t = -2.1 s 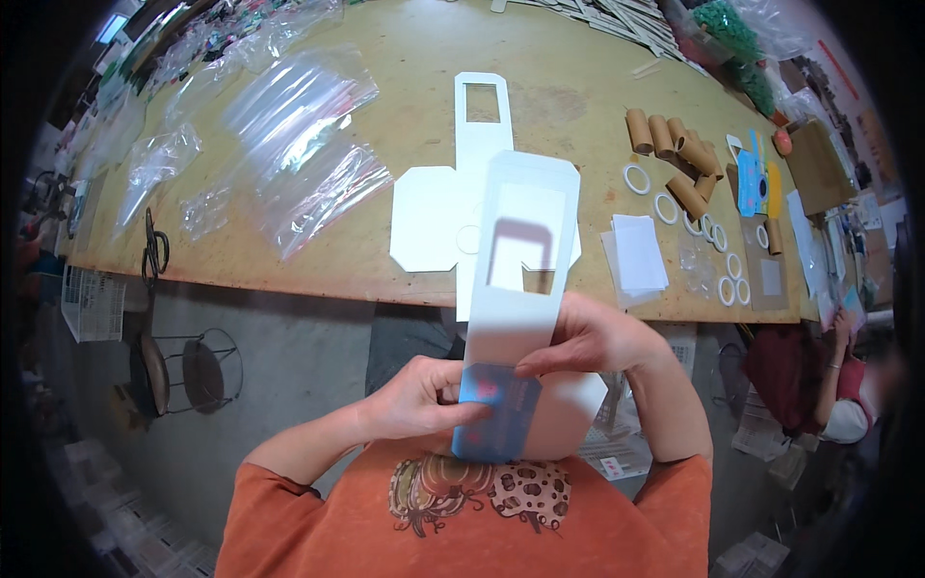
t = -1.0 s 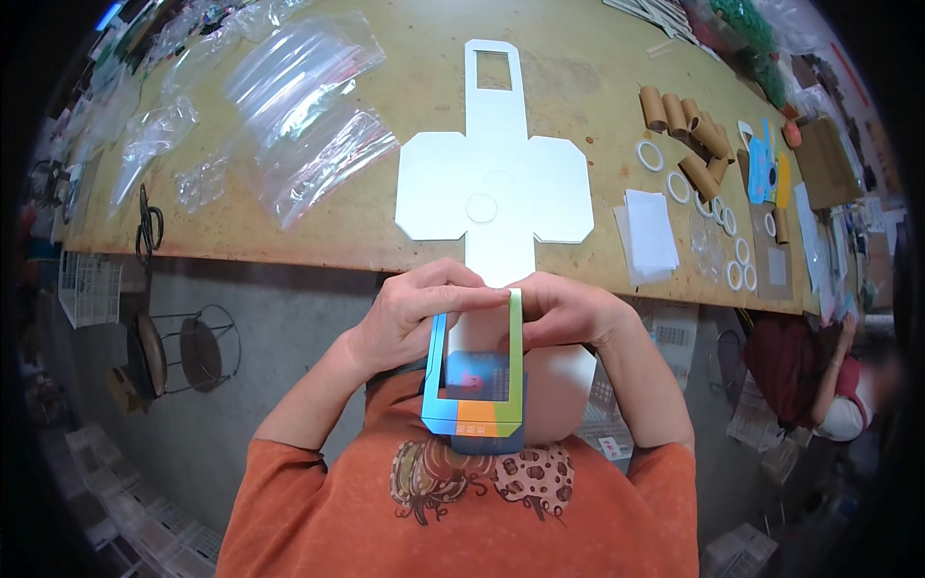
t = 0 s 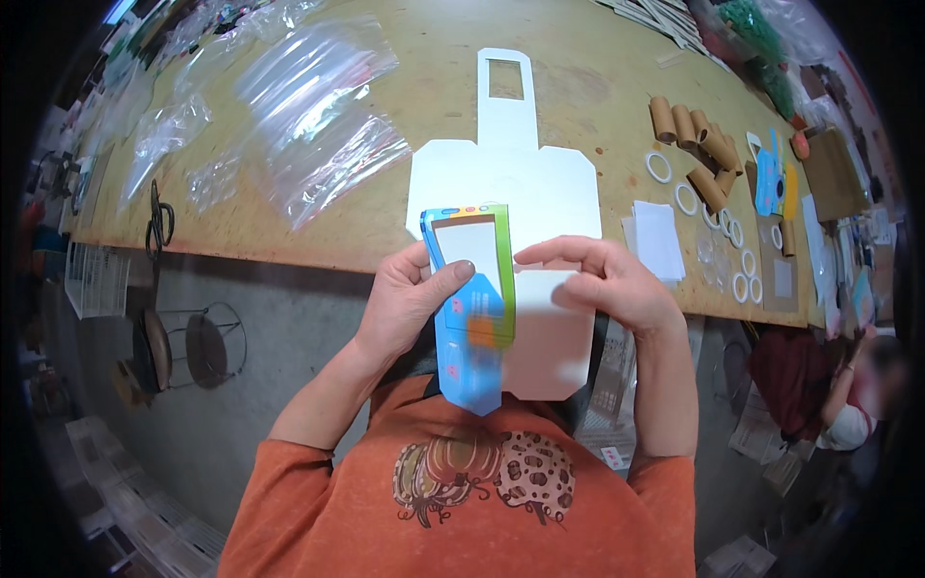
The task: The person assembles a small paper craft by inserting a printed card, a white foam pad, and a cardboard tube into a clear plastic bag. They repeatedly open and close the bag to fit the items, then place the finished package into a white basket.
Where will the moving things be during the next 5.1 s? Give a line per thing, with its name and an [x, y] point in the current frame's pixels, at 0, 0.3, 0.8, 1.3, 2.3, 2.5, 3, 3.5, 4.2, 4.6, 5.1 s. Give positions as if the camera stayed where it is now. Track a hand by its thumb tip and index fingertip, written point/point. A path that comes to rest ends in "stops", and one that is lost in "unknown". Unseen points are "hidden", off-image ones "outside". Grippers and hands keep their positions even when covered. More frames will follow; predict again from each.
blue printed die-cut card: [503, 315] [514, 304] [529, 334] [537, 321] [508, 239] [490, 223] [507, 229] [502, 238] [590, 253] [553, 262] [580, 256]
clear zip bag: [332, 162] [332, 162] [332, 162] [332, 162] [332, 162] [332, 162] [332, 162] [332, 162] [323, 144] [318, 139] [431, 147]
left hand: [465, 268]/[479, 247] [503, 281]/[512, 251] [515, 336]/[528, 293] [507, 332]/[525, 309] [445, 214]/[476, 195] [419, 198]/[454, 180] [452, 230]/[479, 212] [478, 257]/[493, 240] [329, 187]/[323, 167] [308, 184]/[308, 170] [462, 221]/[467, 183]
right hand: [548, 295]/[521, 258] [535, 301]/[534, 256] [542, 253]/[542, 269] [545, 232]/[544, 247] [678, 269]/[565, 227] [629, 288]/[560, 220] [549, 276]/[531, 235] [528, 271]/[540, 227] [600, 280]/[606, 256] [571, 287]/[584, 256] [586, 282]/[609, 266]

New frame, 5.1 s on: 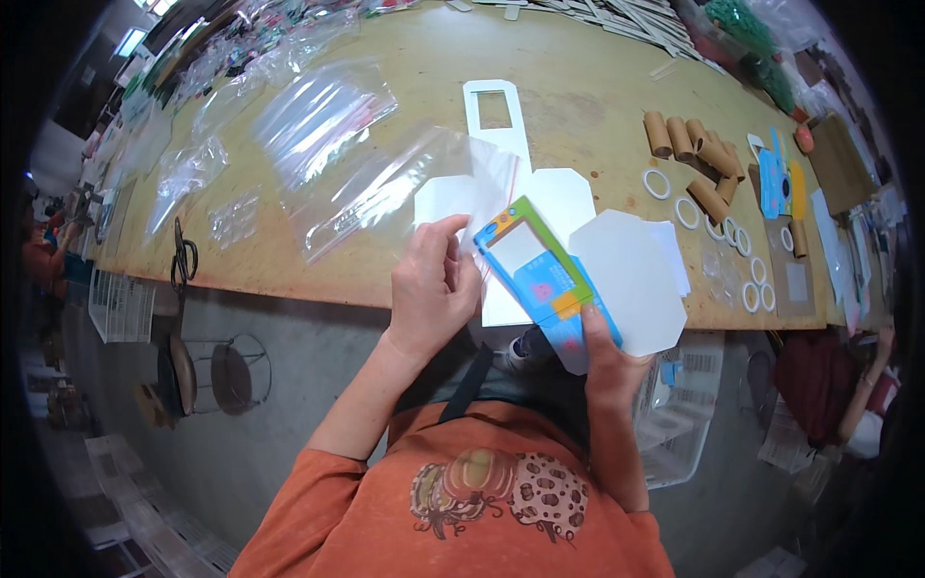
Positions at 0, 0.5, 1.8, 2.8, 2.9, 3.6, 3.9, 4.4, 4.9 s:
blue printed die-cut card: [581, 282] [550, 284] [527, 248] [489, 243] [489, 237] [521, 203] stops
clear zip bag: [426, 188] [441, 194] [522, 233] [498, 221] [498, 219] [529, 210] stops
thin white sheet: [673, 257] [673, 257] [673, 257] [673, 257] [673, 257] [673, 257] [655, 262] [639, 279] [659, 267]
left hand: [462, 256]/[463, 219] [500, 221]/[498, 216] [529, 311]/[536, 299] [528, 274]/[545, 249] [538, 278]/[555, 256] [516, 279]/[517, 272] [509, 284]/[510, 278] stops
right hand: [587, 307]/[610, 289] [539, 311]/[551, 304] [548, 284]/[568, 258] [517, 314]/[506, 301] [520, 308]/[509, 297] [531, 331]/[515, 312] [653, 333]/[664, 274] [651, 320]/[651, 299] [665, 286]/[666, 285]

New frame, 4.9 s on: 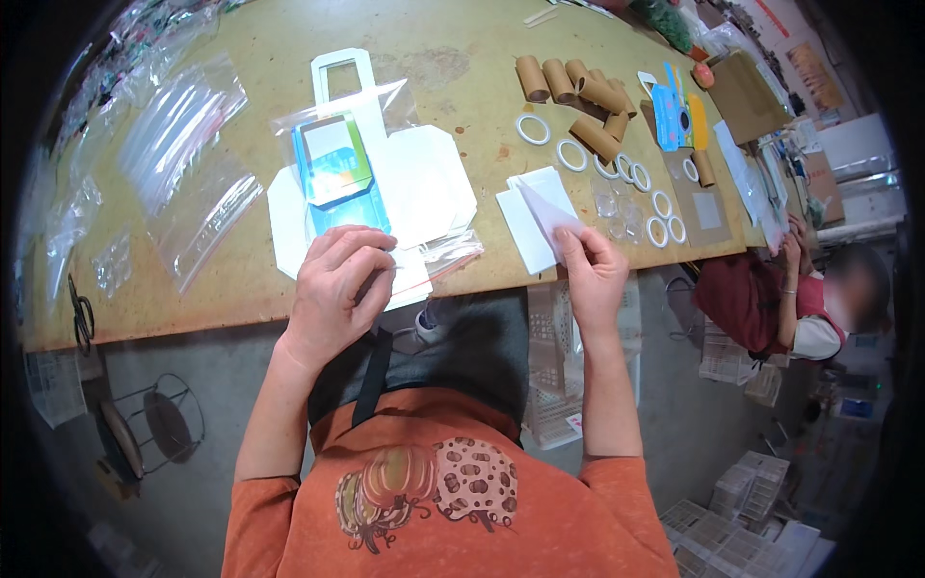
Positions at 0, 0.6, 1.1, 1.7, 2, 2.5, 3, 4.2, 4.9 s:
clear zip bag: [380, 188] [371, 207] [372, 195] [372, 198] [369, 197] [378, 185] [386, 189] [378, 201] [379, 189]
thin white sheet: [549, 217] [488, 270] [409, 306] [408, 258] [412, 222] hidden hidden hidden hidden
small clear lens: hidden hidden hidden hidden hidden hidden [630, 235] [436, 282] hidden
left hand: [383, 269]/[381, 267] [358, 255]/[347, 251] [360, 247]/[354, 239] [365, 218]/[384, 188] [377, 240]/[412, 196] [371, 254]/[393, 205] [374, 265]/[384, 217] [373, 238]/[396, 183] [378, 262]/[393, 223]
right hand: [559, 235]/[560, 235] [500, 305]/[491, 287] [449, 338]/[428, 324] [433, 302]/[412, 276] [395, 251]/[394, 221] [397, 280]/[399, 254] [622, 247]/[631, 236] [455, 269]/[445, 276] [453, 286]/[437, 263]

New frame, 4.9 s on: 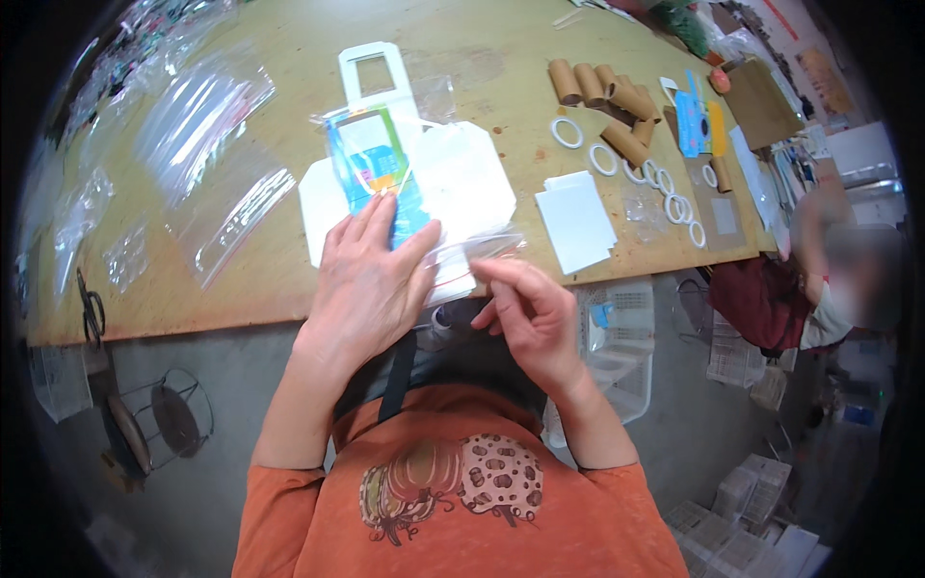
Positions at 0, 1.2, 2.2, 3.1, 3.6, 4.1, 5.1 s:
clear zip bag: [419, 185] [416, 188] [427, 183] [420, 188] [429, 190] [438, 185] [421, 178]
white tape ring: [603, 160] [594, 171] [445, 187] stops
brown cardboard tube: [624, 144] [624, 144] [626, 142] [444, 251] hidden hidden hidden
left hand: [417, 259]/[433, 219] [414, 262]/[418, 208] [413, 266]/[424, 222] [407, 242]/[433, 183] [404, 228]/[408, 186] [400, 227]/[403, 186] [402, 256]/[410, 192]
right hand: [494, 284]/[478, 261] [600, 204]/[601, 195] [633, 158]/[643, 142] [445, 275]/[458, 247] [413, 255]/[425, 231] [417, 253]/[436, 225] [398, 269]/[409, 247]

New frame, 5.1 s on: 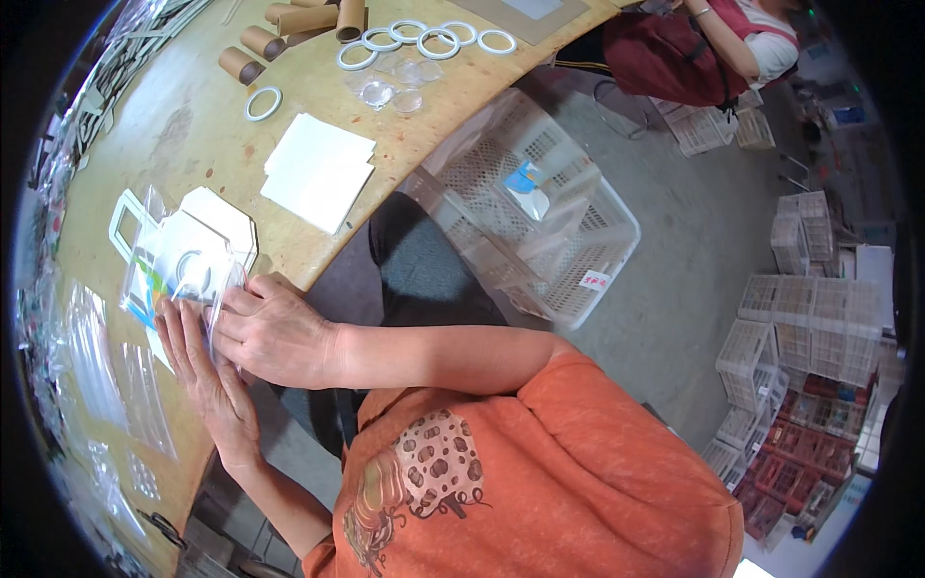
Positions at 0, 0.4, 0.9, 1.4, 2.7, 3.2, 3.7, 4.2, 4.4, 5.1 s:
brown cardboard tube: hidden [178, 305] [178, 321] [178, 321] [178, 321] [178, 321] [178, 321] [190, 312] [199, 308] [185, 298]
bagged craft kit: [526, 189] [526, 189] [525, 189] [515, 167] [390, 327] [396, 322] [530, 183] [514, 193] hidden hidden
left hand: [218, 350]/[186, 302] [227, 345]/[187, 306] [210, 412]/[144, 371] [367, 309]/[370, 273] [357, 296]/[370, 284] [354, 285]/[365, 277] [368, 376]/[366, 353] [263, 365]/[199, 317] [267, 366]/[222, 317] [228, 363]/[204, 353]
right hand: [235, 352]/[227, 330] [384, 295]/[383, 295] [509, 231]/[513, 223] [531, 208]/[531, 187] [417, 276]/[396, 259] [416, 283]/[400, 266] [563, 173]/[551, 171] [536, 177]/[534, 166] [456, 213]/[442, 201] [265, 259]/[237, 263]

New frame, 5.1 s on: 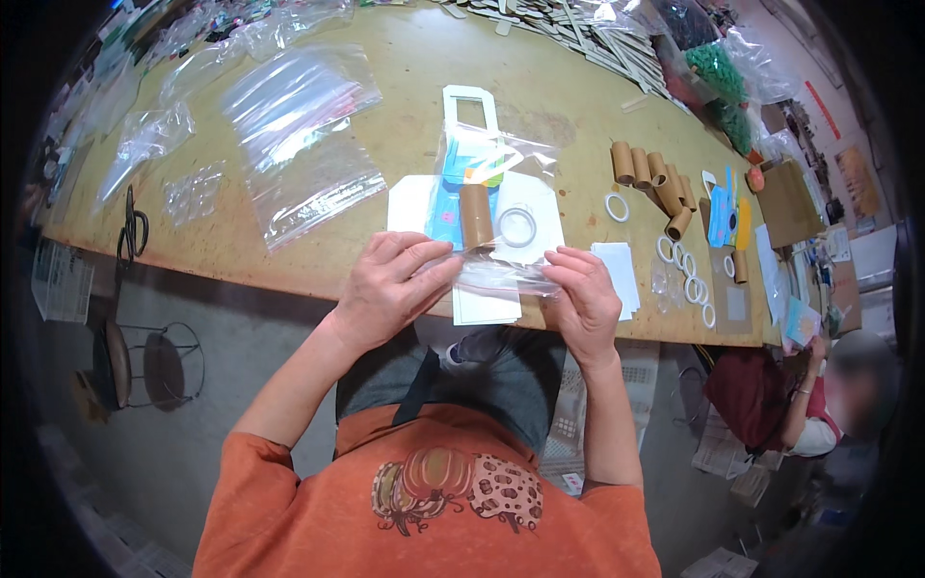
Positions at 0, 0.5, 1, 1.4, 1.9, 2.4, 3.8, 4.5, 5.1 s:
blue printed die-cut card: [488, 205] [514, 235] [545, 446] [559, 408] [567, 385] [661, 386] hidden hidden hidden
clear zip bag: [491, 217] [523, 240] [549, 444] [533, 387] [569, 384] [664, 388] hidden hidden hidden
brown cardboard tube: [477, 217] hidden hidden hidden hidden [663, 374] hidden hidden hidden
white-backed die-cut card: [410, 205] [410, 205] [410, 205] [410, 205] [410, 205] [482, 227] [467, 239] [467, 235] [482, 246]
small round card disc: hidden hidden [467, 244] [467, 244] [467, 244] hidden [507, 214] [527, 169] [527, 169]
left hand: [443, 282]/[455, 262] [444, 218]/[432, 216] [476, 371]/[464, 369] [520, 375]/[539, 367] [514, 375]/[513, 376] [479, 319]/[491, 261] [429, 281]/[413, 238] [421, 277]/[399, 223] [456, 283]/[450, 240]
right hand: [552, 282]/[549, 266] [605, 259]/[615, 242] [626, 468]/[663, 462] [546, 375]/[562, 371] [634, 368]/[633, 367] [683, 404]/[686, 401] [501, 327]/[480, 301] [487, 322]/[469, 296] [487, 322]/[468, 306]

